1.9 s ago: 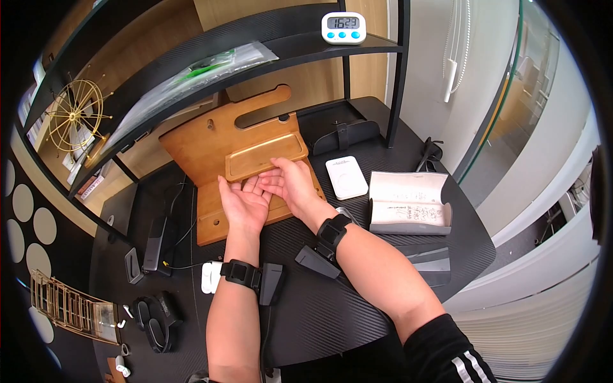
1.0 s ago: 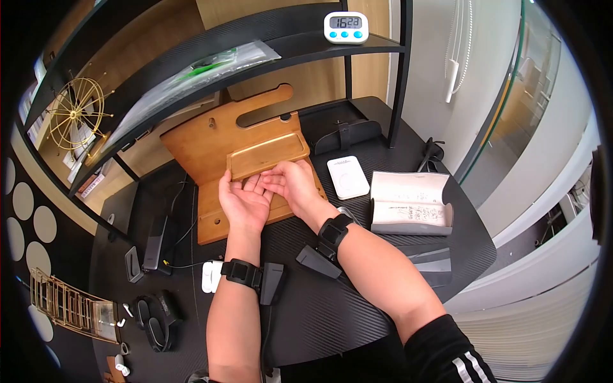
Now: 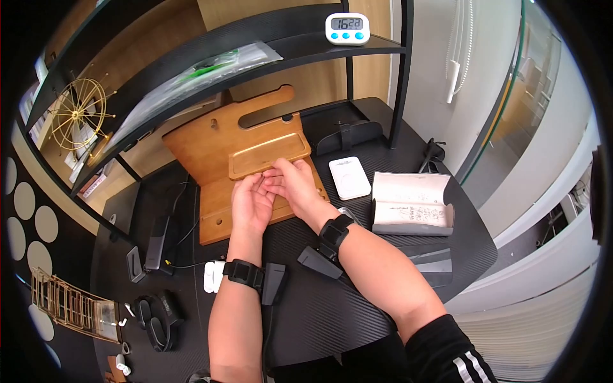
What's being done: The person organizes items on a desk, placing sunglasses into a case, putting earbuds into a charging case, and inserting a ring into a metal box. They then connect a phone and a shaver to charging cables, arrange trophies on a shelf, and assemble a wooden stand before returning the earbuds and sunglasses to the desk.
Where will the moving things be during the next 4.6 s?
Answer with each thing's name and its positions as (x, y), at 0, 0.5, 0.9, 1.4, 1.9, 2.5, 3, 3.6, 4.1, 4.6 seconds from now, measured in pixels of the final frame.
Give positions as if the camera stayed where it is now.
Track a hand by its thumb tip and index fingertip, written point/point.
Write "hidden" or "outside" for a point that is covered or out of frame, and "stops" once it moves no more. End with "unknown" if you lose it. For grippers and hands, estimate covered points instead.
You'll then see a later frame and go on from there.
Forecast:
small wooden tray: (269, 155) (269, 156) (269, 156) (268, 157) (267, 157) (256, 162) stops
left hand: (255, 173)/(259, 167) (254, 172)/(258, 167) (257, 179)/(260, 168) (252, 173)/(259, 166) (232, 174)/(238, 171) (268, 136)/(260, 120) (359, 216)/(349, 142) (377, 273)/(350, 164) (295, 226)/(304, 197) (299, 227)/(308, 213)
right hand: (274, 163)/(273, 162) (277, 163)/(273, 166) (277, 164)/(274, 165) (278, 164)/(284, 158) (298, 152)/(323, 147) (266, 143)/(276, 110) (279, 192)/(252, 124) (278, 294)/(225, 176) (265, 288)/(251, 218) (281, 258)/(277, 236)

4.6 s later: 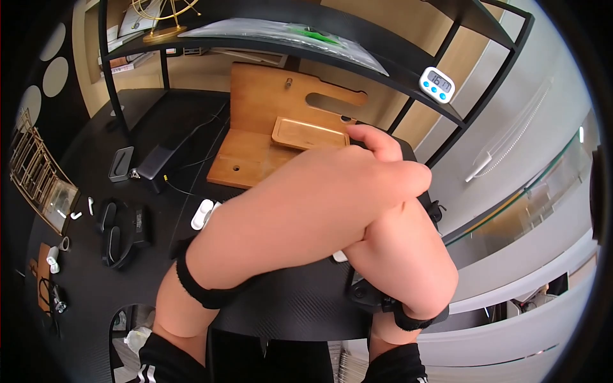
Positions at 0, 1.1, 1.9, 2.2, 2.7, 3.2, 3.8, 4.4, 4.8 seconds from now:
left hand: (381, 206)/(392, 199) (418, 328)/(425, 312) (492, 283)/(450, 279) (489, 265)/(503, 238) (464, 360)/(521, 276) (413, 348)/(491, 291) outside/(441, 337) (437, 372)/(455, 341) (459, 379)/(472, 337)
right hand: (342, 225)/(345, 206) (309, 237)/(321, 205) (280, 272)/(286, 200) (318, 286)/(325, 196) (342, 314)/(349, 195) (372, 353)/(386, 205) outside/(459, 213) outside/(435, 286) (415, 376)/(440, 276)

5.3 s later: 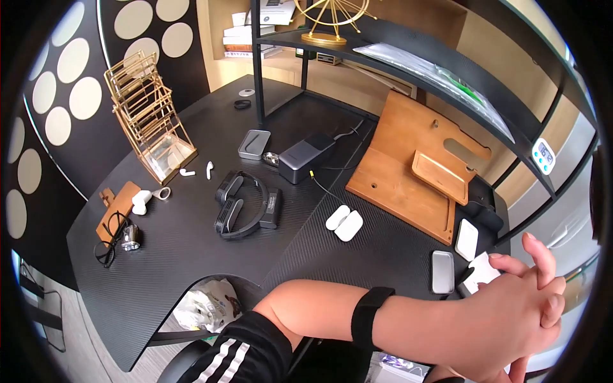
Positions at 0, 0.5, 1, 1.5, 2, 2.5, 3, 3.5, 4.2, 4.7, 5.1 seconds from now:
small notched wooden piece: (107, 197) (107, 197) (107, 197) (105, 197) (102, 196) (103, 195) (108, 196) (106, 201) (93, 204) (101, 207) (91, 208)
white earbud case: (141, 202) (141, 202) (141, 202) (141, 202) (135, 201) (130, 201) (140, 224) stops
left hand: outside/(525, 342) outside (104, 311)/(102, 247) (98, 205)/(90, 187) (111, 206)/(104, 192) (111, 205)/(105, 198) (113, 204)/(106, 204) (111, 205)/(105, 207) (99, 211)/(89, 216) (95, 213)/(98, 218) (87, 216)/(89, 220)
right hand: (518, 354)/(541, 284) (512, 335)/(487, 322) (60, 264)/(77, 180) (114, 198)/(117, 187) (129, 210)/(131, 194) (129, 211)/(129, 193) (126, 202)/(140, 184) (128, 203)/(147, 183) (128, 207)/(143, 188) (125, 210)/(138, 192) (124, 211)/(135, 192)

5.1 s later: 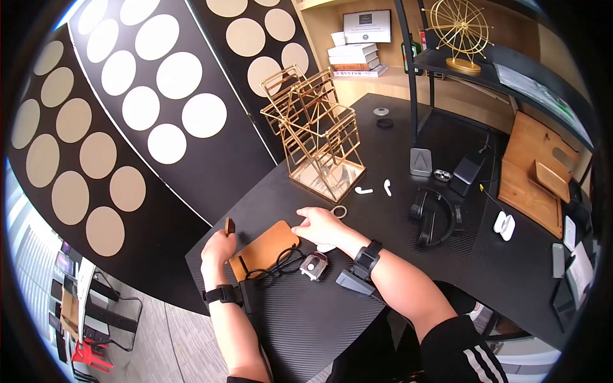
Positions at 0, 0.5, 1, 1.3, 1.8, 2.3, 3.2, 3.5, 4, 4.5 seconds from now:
flat wooden board with slot: (264, 250) (263, 251) (260, 240) (267, 231) (265, 212) (533, 214) (590, 226) (584, 225) (585, 214) (581, 230)
small notched wooden piece: (230, 228) (231, 232) (222, 219) (231, 212) (208, 188) (476, 140) (584, 241) stops
left hand: (232, 236)/(230, 241) (231, 239)/(230, 245) (225, 226)/(225, 231) (235, 221)/(235, 222) (207, 204)/(214, 205) (474, 179)/(468, 169) (557, 198)/(554, 196) (547, 200)/(552, 204) (548, 198)/(552, 192) (556, 208)/(560, 234)
right hand: (295, 231)/(301, 211) (292, 239)/(292, 214) (289, 222)/(291, 209) (296, 209)/(297, 209) (296, 199)/(292, 190) (500, 203)/(489, 197) (585, 233)/(577, 250) (582, 241)/(574, 253) (578, 246)/(575, 240) (577, 247)/(576, 235)

